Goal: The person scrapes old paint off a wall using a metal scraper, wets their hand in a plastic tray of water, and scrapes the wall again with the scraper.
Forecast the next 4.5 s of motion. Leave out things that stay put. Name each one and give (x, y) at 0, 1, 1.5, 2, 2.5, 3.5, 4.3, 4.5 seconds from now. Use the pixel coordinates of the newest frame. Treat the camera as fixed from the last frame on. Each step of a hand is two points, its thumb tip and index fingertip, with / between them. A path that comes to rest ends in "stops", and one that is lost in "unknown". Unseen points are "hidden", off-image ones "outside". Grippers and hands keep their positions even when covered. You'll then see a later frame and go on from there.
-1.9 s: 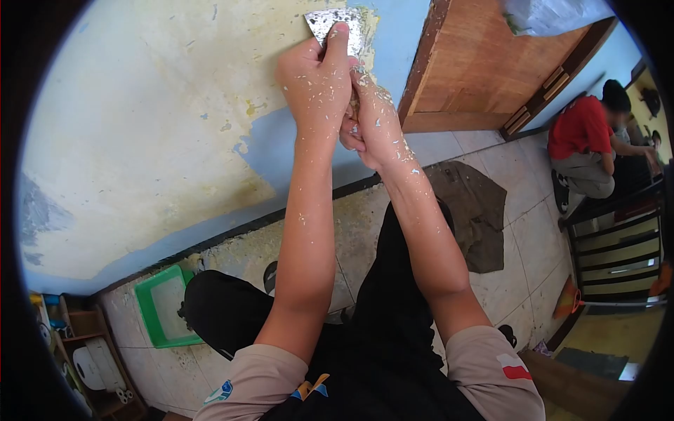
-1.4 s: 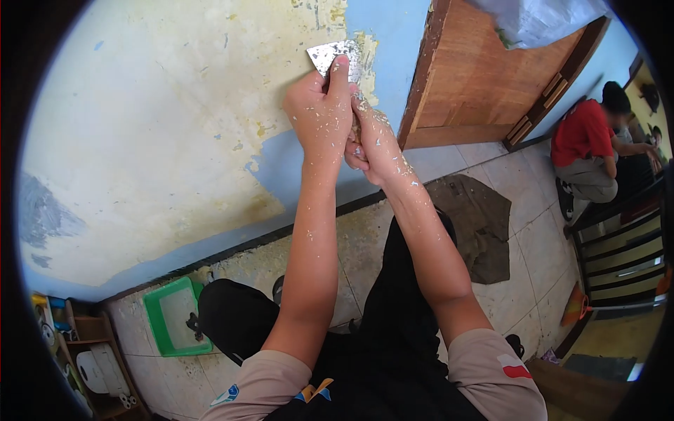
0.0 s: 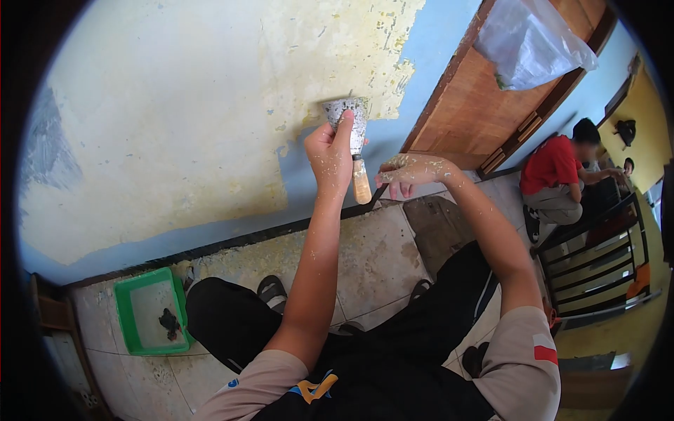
metal scraper with wooden handle: (355, 145) (377, 159) (380, 158) (380, 154) (378, 152) (388, 155) (400, 127) (390, 127)
left hand: (349, 113)/(359, 128) (375, 130)/(378, 140) (380, 128)/(383, 136) (378, 122)/(383, 132) (376, 117)/(381, 126) (387, 124)/(390, 132) (403, 138)/(409, 155) (393, 136)/(399, 157)
right hand: (377, 179)/(383, 186) (423, 124)/(391, 142) (429, 115)/(389, 132) (437, 104)/(390, 120) (453, 97)/(398, 102) (439, 107)/(397, 109) (419, 100)/(399, 107) (402, 108)/(387, 124)

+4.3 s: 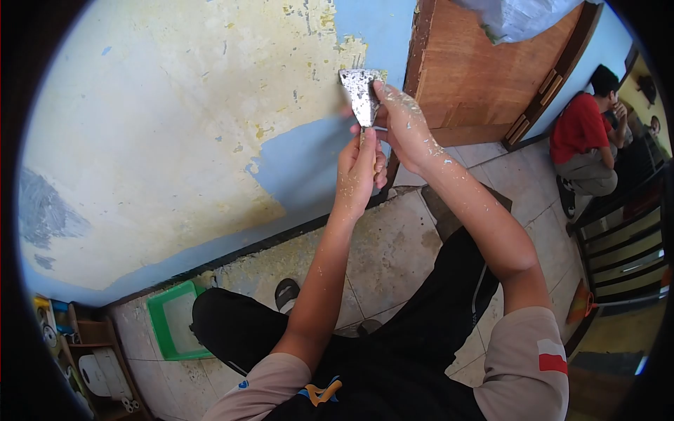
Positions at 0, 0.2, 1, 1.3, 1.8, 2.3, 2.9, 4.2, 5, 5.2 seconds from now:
metal scraper with wooden handle: (365, 118) (354, 121) (351, 109) (350, 124) (351, 116) (353, 97) (339, 97) (325, 86) (334, 95) (331, 97)
left hand: (371, 131)/(386, 148) (359, 131)/(373, 153) (356, 114)/(366, 131) (355, 128)/(365, 143) (358, 118)/(363, 136) (363, 101)/(364, 122) (347, 102)/(360, 117) (335, 89)/(345, 104) (342, 97)/(352, 124) (339, 98)/(349, 126)
right hand: (379, 81)/(359, 94) (361, 95)/(352, 117) (359, 78)/(348, 116) (355, 94)/(346, 126) (356, 84)/(347, 114) (362, 63)/(347, 98) (347, 60)/(337, 99) (332, 51)/(320, 89) stops

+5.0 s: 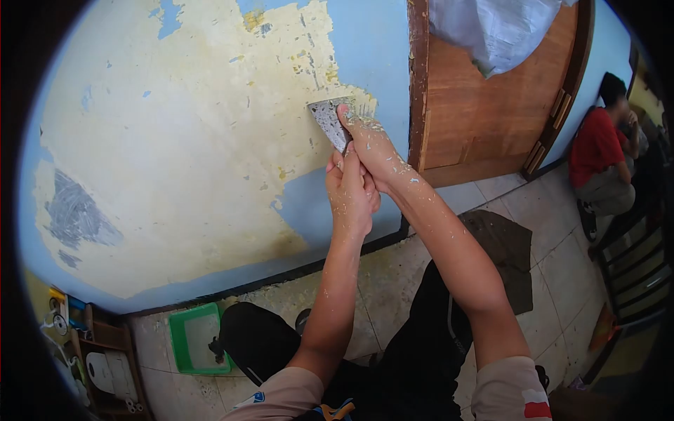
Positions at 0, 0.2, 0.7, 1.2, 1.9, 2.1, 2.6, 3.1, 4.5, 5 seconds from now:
metal scraper with wooden handle: (341, 143) (339, 145) (337, 134) (336, 134) (335, 131) (336, 130) (334, 112) (326, 115) (325, 104) (329, 126)
left hand: (348, 144)/(358, 168) (346, 145)/(356, 170) (344, 139)/(352, 161) (347, 134)/(349, 158) (346, 132)/(348, 161) (345, 132)/(351, 156) (343, 115)/(349, 137) (335, 117)/(343, 140) (332, 109)/(341, 134) (337, 128)/(347, 144)
right hand: (341, 106)/(334, 141) (341, 106)/(334, 140) (341, 95)/(334, 133) (342, 97)/(335, 132) (337, 97)/(333, 124) (338, 96)/(333, 122) (338, 75)/(329, 106) (332, 81)/(322, 111) (331, 64)/(320, 99) (331, 104)/(326, 145)

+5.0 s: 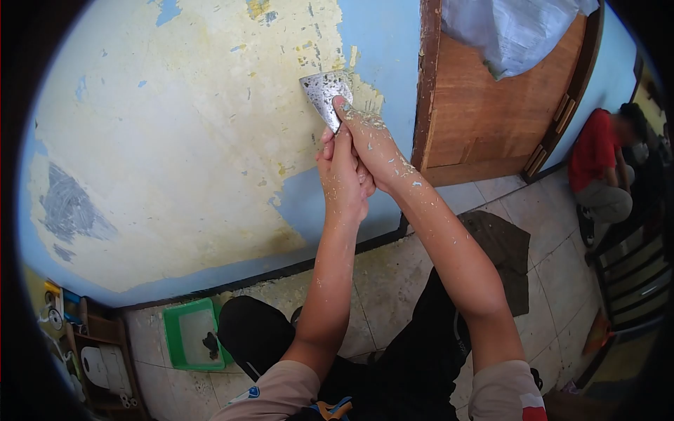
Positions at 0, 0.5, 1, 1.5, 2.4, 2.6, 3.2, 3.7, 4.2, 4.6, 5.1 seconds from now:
metal scraper with wooden handle: (334, 122) (335, 115) (333, 118) (331, 117) (339, 113) (337, 98) (337, 86) (342, 101) (331, 79) (332, 79) (330, 83)
left hand: (342, 124)/(352, 142) (337, 116)/(354, 132) (337, 121)/(355, 133) (334, 121)/(351, 135) (348, 111)/(363, 128) (347, 100)/(359, 118) (348, 85)/(360, 109) (355, 98)/(367, 118) (337, 79)/(353, 95) (339, 81)/(356, 95) (341, 86)/(355, 103)
right hand: (337, 99)/(329, 142) (344, 90)/(331, 130) (343, 91)/(331, 135) (332, 97)/(331, 141) (343, 87)/(343, 130) (342, 68)/(338, 117) (341, 57)/(340, 108) (344, 69)/(341, 115) (334, 55)/(331, 104) stops

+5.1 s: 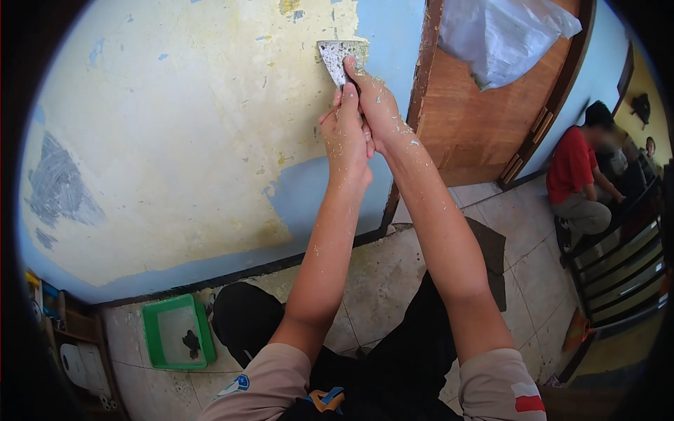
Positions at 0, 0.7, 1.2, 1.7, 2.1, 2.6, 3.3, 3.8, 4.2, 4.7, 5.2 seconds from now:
metal scraper with wooden handle: (342, 81) (350, 87) (357, 92) (348, 92) (353, 74) (351, 85) (353, 74) (352, 71) (356, 73) (357, 71) (363, 41)
left hand: (353, 84)/(362, 100) (357, 83)/(367, 104) (356, 95)/(375, 118) (348, 100)/(365, 123) (356, 78)/(369, 104) (357, 85)/(370, 109) (344, 76)/(370, 103) (347, 73)/(370, 99) (351, 75)/(376, 99) (351, 68)/(376, 93) (356, 37)/(379, 64)
right hand: (353, 57)/(339, 97) (358, 61)/(347, 102) (403, 85)/(400, 73) (365, 104)/(341, 73) (365, 79)/(350, 54) (363, 79)/(346, 59) (365, 72)/(346, 53) (363, 69)/(349, 50) (363, 68)/(350, 53) (360, 64)/(351, 49) (366, 25)/(362, 15)

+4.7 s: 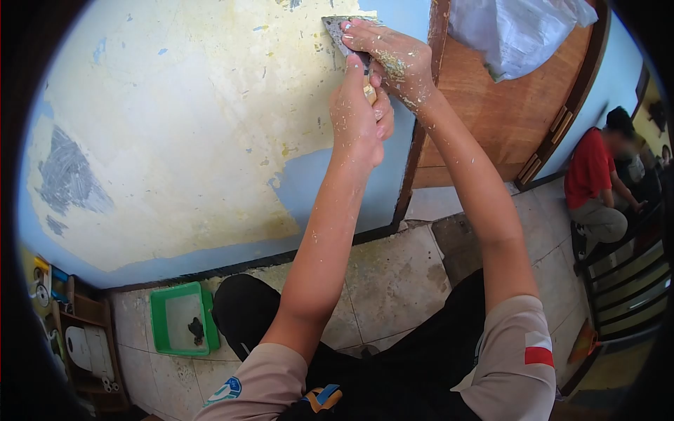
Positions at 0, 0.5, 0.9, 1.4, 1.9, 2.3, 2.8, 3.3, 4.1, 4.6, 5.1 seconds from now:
metal scraper with wooden handle: (358, 58) (362, 26) (360, 35) (360, 43) (365, 17) (365, 18) (343, 39) (302, 40) (298, 22) (294, 13) (229, 34)
left hand: (350, 55)/(377, 80) (354, 23)/(379, 49) (353, 36)/(379, 62) (353, 39)/(377, 65) (355, 19)/(380, 49) (356, 19)/(382, 49) (328, 35)/(363, 62) (289, 42)/(318, 63) (276, 18)/(313, 41) (273, 11)/(306, 35) (214, 31)/(241, 49)
right hand: (364, 52)/(350, 35) (365, 10)/outside (365, 36)/(354, 16) (364, 28)/(360, 17) (368, 17)/outside (370, 16)/(361, 0) (345, 33)/(328, 5) (315, 37)/(289, 14) (311, 17)/outside outside (247, 12)/(218, 2)

